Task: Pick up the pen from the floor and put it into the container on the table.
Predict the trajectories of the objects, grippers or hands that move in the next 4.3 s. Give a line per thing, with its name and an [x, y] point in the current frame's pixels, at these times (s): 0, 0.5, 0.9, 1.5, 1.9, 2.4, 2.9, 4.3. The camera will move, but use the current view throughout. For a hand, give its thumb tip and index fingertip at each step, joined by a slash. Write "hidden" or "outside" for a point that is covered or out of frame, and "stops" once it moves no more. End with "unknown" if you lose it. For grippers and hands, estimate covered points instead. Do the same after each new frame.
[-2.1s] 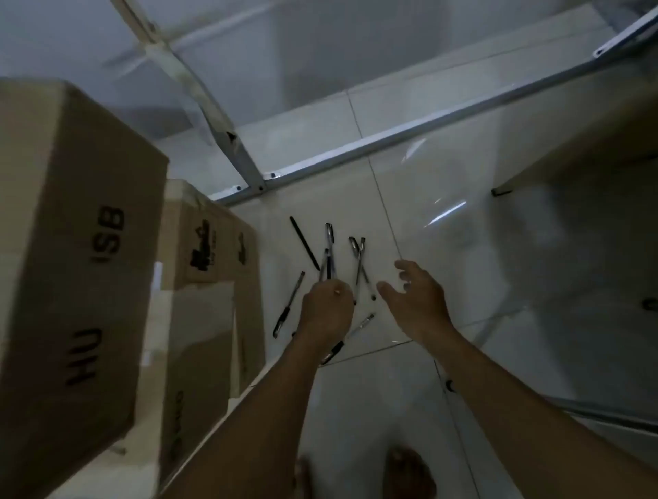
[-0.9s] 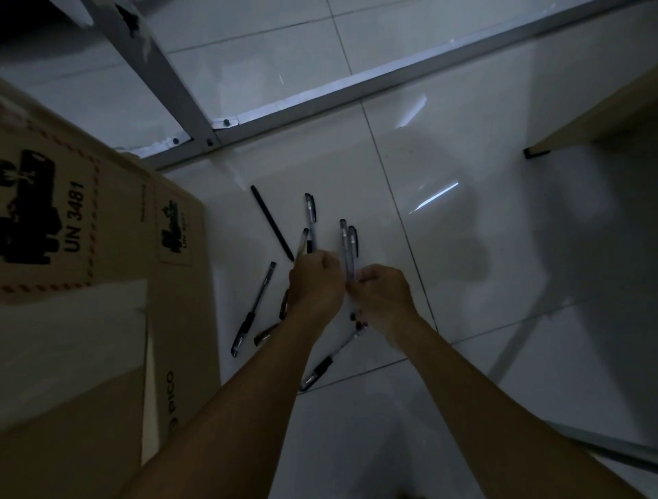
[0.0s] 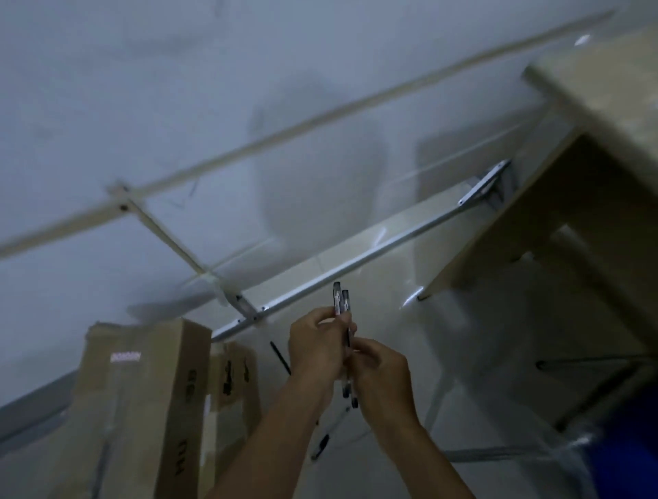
pair of clear pens: [344, 342] outside outside outside outside outside stops
left hand: [346, 312]/[352, 313] outside outside outside outside outside [445, 203]/[456, 196] [305, 408]/[311, 405]
right hand: [342, 352]/[330, 353] outside outside outside outside outside [538, 117]/[509, 105] [333, 418]/[341, 417]

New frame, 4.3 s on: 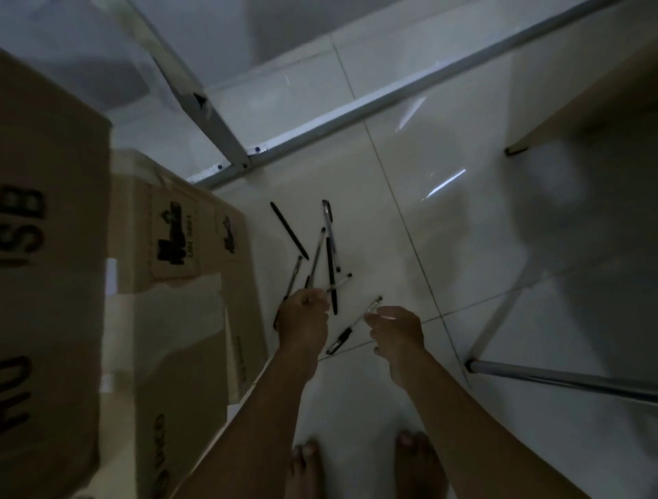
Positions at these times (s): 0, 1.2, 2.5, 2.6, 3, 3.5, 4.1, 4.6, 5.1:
clear pen with black cap: [321, 293] [379, 319] hidden hidden hidden hidden hidden hidden hidden
clear pen with black grip: [354, 325] [385, 326] hidden hidden hidden hidden hidden hidden hidden
left hand: [321, 298]/[330, 295] [383, 314]/[380, 325] unknown
right hand: [362, 314]/[372, 312] [391, 315]/[385, 310] unknown

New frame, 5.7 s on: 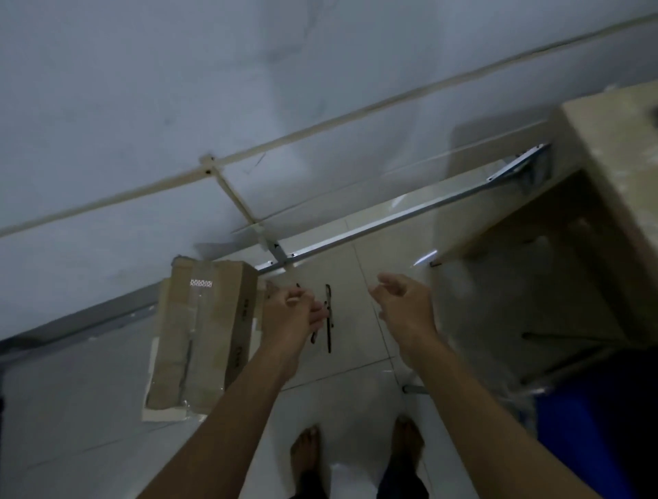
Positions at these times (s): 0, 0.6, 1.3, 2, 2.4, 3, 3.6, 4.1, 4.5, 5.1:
slim black pen: [329, 329] [329, 329] [327, 327] [338, 320] [329, 302] [450, 222] outside outside outside hidden
clear pen with black clip: [329, 303] [329, 303] [333, 312] [341, 319] [330, 299] [473, 214] outside outside outside hidden
left hand: [308, 292]/[316, 293] [315, 341]/[320, 343] [328, 342]/[328, 345] [336, 333]/[342, 336] [325, 322]/[340, 325] [459, 199]/[470, 215] outside outside outside outside
right hand: [370, 286]/[375, 274] [327, 330]/[336, 328] [334, 319]/[338, 325] [340, 330]/[337, 330] [331, 314]/[324, 317] [454, 240]/[443, 233] outside outside outside outside

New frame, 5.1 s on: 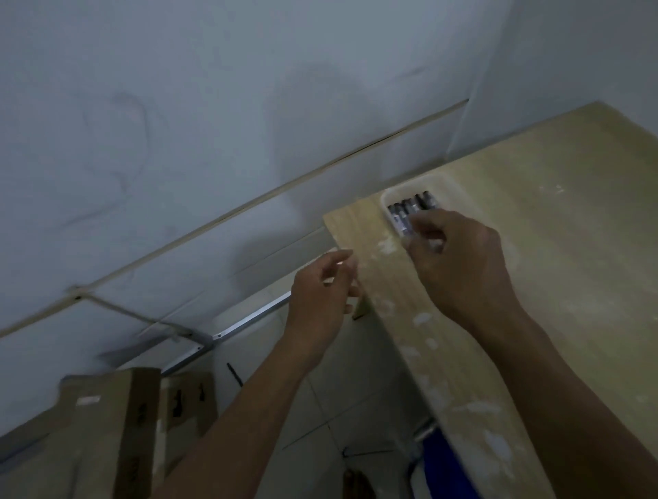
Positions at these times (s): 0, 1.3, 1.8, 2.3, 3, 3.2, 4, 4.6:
clear pen with black grip: [229, 424] [229, 424] [234, 423] [241, 426] [161, 424] [182, 408] [464, 232] [450, 232]
clear pen with black cap: [243, 403] [243, 403] [245, 410] [244, 425] [160, 428] [184, 413] [472, 231] [456, 225]
left hand: [352, 257]/[358, 250] [228, 430]/[228, 428] [234, 424]/[233, 427] [242, 424]/[243, 428] [175, 411]/[188, 418] [201, 396]/[216, 407] [426, 238]/[396, 200] [423, 245]/[392, 204]
right hand: [408, 232]/[411, 212] [243, 424]/[250, 420] [247, 414]/[252, 418] [250, 432]/[246, 431] [169, 448]/[170, 438] [196, 452]/[190, 445] [479, 245]/[482, 245] [466, 262]/[465, 254]

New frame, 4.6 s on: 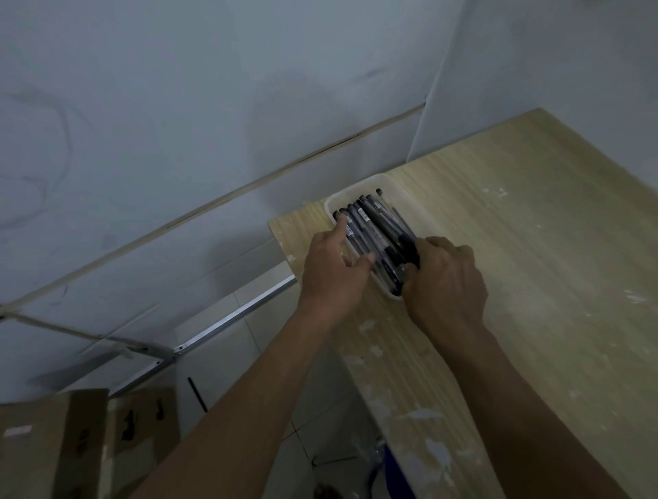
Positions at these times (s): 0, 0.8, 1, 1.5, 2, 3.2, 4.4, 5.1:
slim black pen: [198, 395] [198, 395] [198, 395] [198, 395] [198, 395] [194, 404] [411, 232] [406, 238]
left hand: [373, 249]/[343, 206] [310, 256]/[302, 226] [204, 302]/[206, 284] [123, 415]/[134, 404] [188, 420]/[194, 413] [195, 405]/[197, 405] [373, 255]/[357, 230] [377, 266]/[361, 222]
right hand: [416, 264]/[416, 256] [367, 261]/[393, 225] [241, 294]/[268, 249] [148, 397]/[160, 375] [202, 423]/[213, 408] [193, 421]/[192, 429] [433, 268]/[430, 272] [412, 254]/[423, 249]

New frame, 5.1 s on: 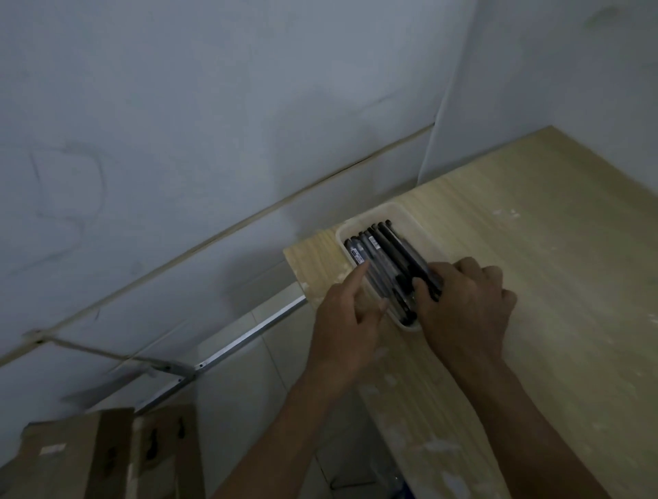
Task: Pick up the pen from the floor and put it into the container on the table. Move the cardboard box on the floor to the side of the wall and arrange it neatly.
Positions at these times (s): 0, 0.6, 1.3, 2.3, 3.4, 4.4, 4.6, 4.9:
narrow taped cardboard box: [72, 458] [72, 458] outside outside outside outside outside outside
left hand: [386, 295]/[370, 251] [86, 437]/[94, 413] outside outside outside outside outside outside
right hand: [421, 281]/[432, 275] [147, 387]/[166, 358] outside/[88, 491] outside outside outside outside outside

